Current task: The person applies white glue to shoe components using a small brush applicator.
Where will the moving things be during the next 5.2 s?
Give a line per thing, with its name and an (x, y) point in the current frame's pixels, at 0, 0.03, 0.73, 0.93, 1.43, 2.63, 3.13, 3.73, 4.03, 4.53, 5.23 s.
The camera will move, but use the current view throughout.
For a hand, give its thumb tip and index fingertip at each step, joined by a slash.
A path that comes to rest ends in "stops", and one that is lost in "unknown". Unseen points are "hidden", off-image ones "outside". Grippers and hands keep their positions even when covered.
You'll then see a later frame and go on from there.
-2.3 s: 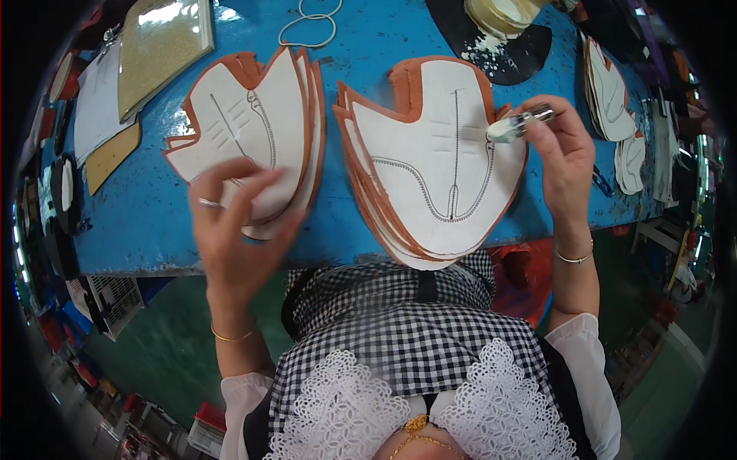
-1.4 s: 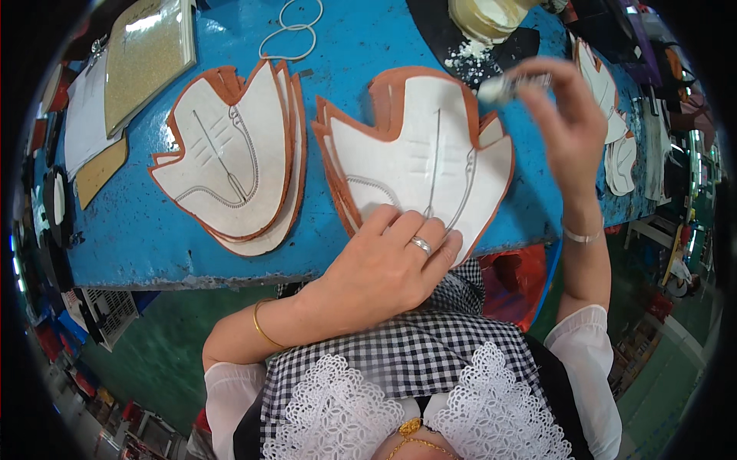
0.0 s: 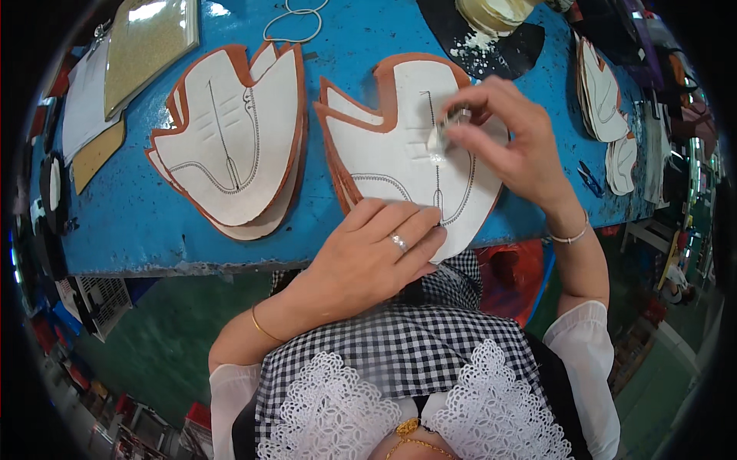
metal clip applicator with white tip: (447, 130) (448, 118) (529, 116) (487, 129) (446, 98) (538, 27) (448, 141) (510, 122) (520, 115) (439, 142) (525, 22)
white shoe upper with orange edge: (426, 161) (426, 161) (326, 189) (240, 128) (238, 137) (238, 137) hidden hidden hidden hidden hidden
white shoe upper with orange edge: hidden hidden (421, 158) (421, 158) (421, 158) (235, 166) (224, 143) (224, 143) (224, 143) hidden hidden
white shoe upper with orange edge: hidden hidden hidden hidden hidden (425, 162) (425, 162) (424, 166) (360, 205) (229, 144) (229, 144)
white shoe upper with orange edge: hidden hidden hidden hidden hidden hidden hidden hidden (448, 139) (448, 139) (421, 167)
left hand: (418, 273)/(435, 240) (418, 270)/(435, 238) (325, 265)/(344, 242) (293, 221)/(295, 193) (410, 266)/(423, 232) (230, 250)/(197, 229) (420, 273)/(431, 242) (416, 261)/(439, 235) (351, 276)/(369, 245) (412, 270)/(432, 238) (419, 244)/(440, 219)
right hand: (451, 135)/(450, 108) (449, 126)/(450, 100) (534, 116)/(528, 93) (492, 133)/(489, 112) (445, 110)/(455, 88) (542, 33)/(544, 20) (450, 145)/(452, 120) (504, 133)/(504, 111) (522, 116)/(518, 96) (440, 147)/(443, 123) (528, 25)/(522, 15)

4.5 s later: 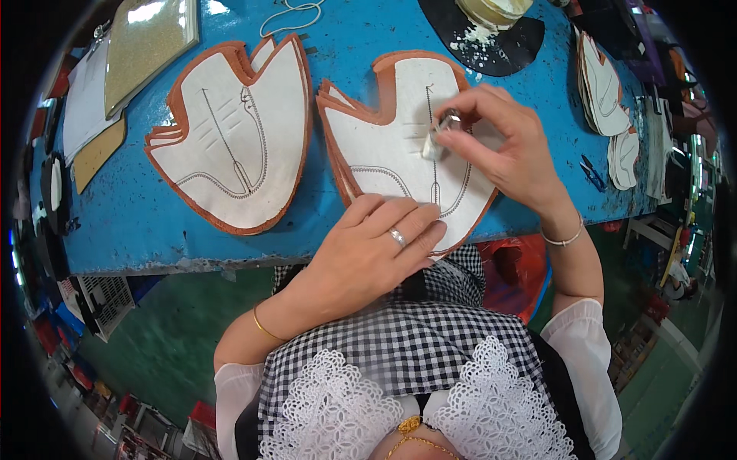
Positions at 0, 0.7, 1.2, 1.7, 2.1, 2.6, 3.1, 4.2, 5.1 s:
metal clip applicator with white tip: (441, 133) (525, 15) (524, 4) (452, 145) (449, 132) (510, 108) (437, 140) (518, 0) (454, 113)
white shoe upper with orange edge: (424, 154) (423, 158) (238, 114) (232, 123) (232, 123) (232, 123) hidden hidden hidden
white shoe upper with orange edge: hidden hidden (428, 157) (428, 157) (428, 157) (331, 188) (232, 135) (232, 135) hidden
white shoe upper with orange edge: hidden hidden hidden hidden hidden (438, 117) (438, 117) (217, 143) (249, 123)
left hand: (415, 264)/(434, 230) (421, 237)/(443, 211) (277, 195)/(280, 162) (419, 263)/(433, 229) (413, 253)/(431, 227) (315, 260)/(335, 233) (405, 265)/(419, 232) (256, 209)/(235, 189) (411, 259)/(427, 233)
right hand: (442, 139)/(445, 115) (529, 18)/(522, 9) (526, 6)/(534, 1) (457, 147)/(457, 125) (451, 143)/(457, 120) (515, 106)/(510, 90) (440, 146)/(444, 121) (517, 1)/outside (455, 126)/(461, 105)

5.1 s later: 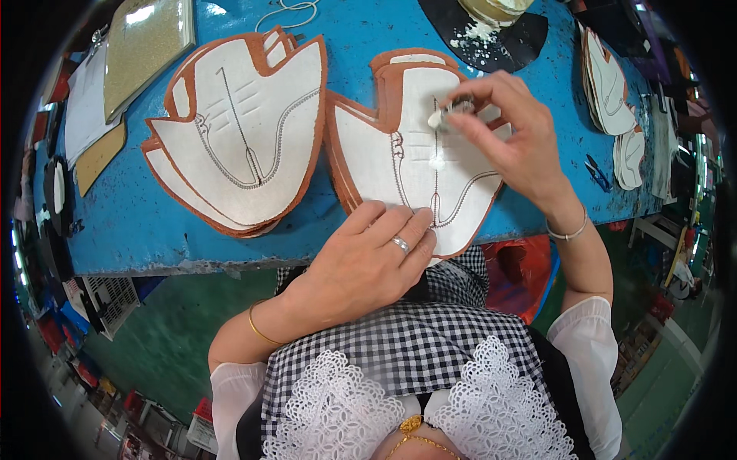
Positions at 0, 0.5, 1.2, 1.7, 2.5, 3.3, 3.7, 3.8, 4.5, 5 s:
metal clip applicator with white tip: (450, 113) (525, 104) (433, 149) (452, 159) outside (441, 141) (529, 116) stops
white shoe upper with orange edge: (428, 163) (426, 208) (232, 132) (232, 132) hidden hidden hidden hidden hidden hidden
white shoe upper with orange edge: hidden hidden hidden hidden (421, 174) (421, 174) (421, 174) (421, 174) (412, 177) (347, 197)
left hand: (409, 263)/(425, 236) (417, 299)/(449, 286) (410, 272)/(423, 237) (409, 254)/(430, 229) (291, 211)/(288, 175) (407, 274)/(423, 245) (395, 268)/(420, 243) (393, 265)/(420, 241) (381, 247)/(400, 237) (317, 258)/(344, 228)
right hand: (451, 127)/(457, 104) (532, 104)/(526, 86) (437, 151)/(437, 130) (455, 163)/(458, 138) (538, 4)/outside (440, 154)/(448, 133) (532, 118)/(523, 105) (548, 116)/(535, 102) stops

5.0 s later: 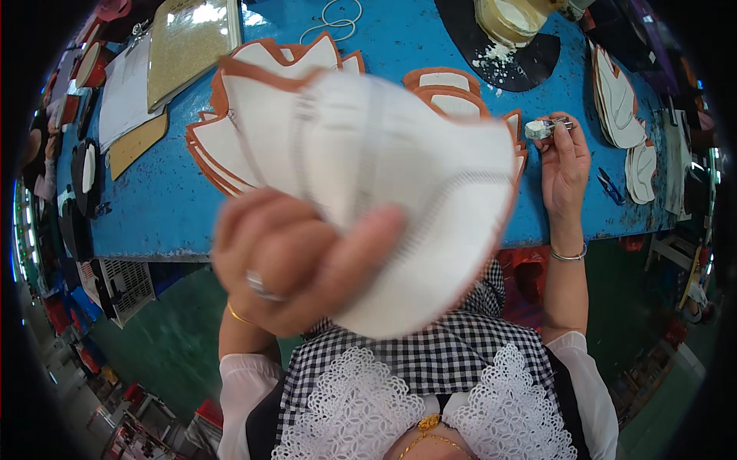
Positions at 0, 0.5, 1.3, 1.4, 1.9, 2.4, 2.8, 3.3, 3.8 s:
metal clip applicator with white tip: (547, 128) (463, 172) (541, 46) (540, 15) (536, 17) (454, 162) (454, 175) (532, 116) (455, 138)
white shoe upper with orange edge: (380, 190) (268, 129) (268, 129) (268, 129) hidden hidden hidden hidden hidden
white shoe upper with orange edge: (458, 108) (458, 108) (437, 179) (443, 185) (278, 120) (278, 120) (278, 120) (278, 120) hidden
white shoe upper with orange edge: hidden hidden hidden hidden (441, 176) (441, 176) (441, 176) (387, 204) (270, 133)
left hand: (351, 240)/(380, 207) (412, 272)/(432, 239) (425, 246)/(449, 226) (426, 261)/(461, 240) (345, 228)/(355, 195) (425, 270)/(443, 240) (425, 255)/(445, 233) (392, 292)/(424, 288) (429, 258)/(441, 228)
right hand: (559, 127)/(548, 113) (466, 179)/(468, 158) (550, 50)/(546, 36) (544, 16)/(544, 11) (547, 22)/(549, 16) (459, 164)/(462, 143) (462, 178)/(465, 162) (538, 112)/(531, 101) (456, 137)/(459, 120)

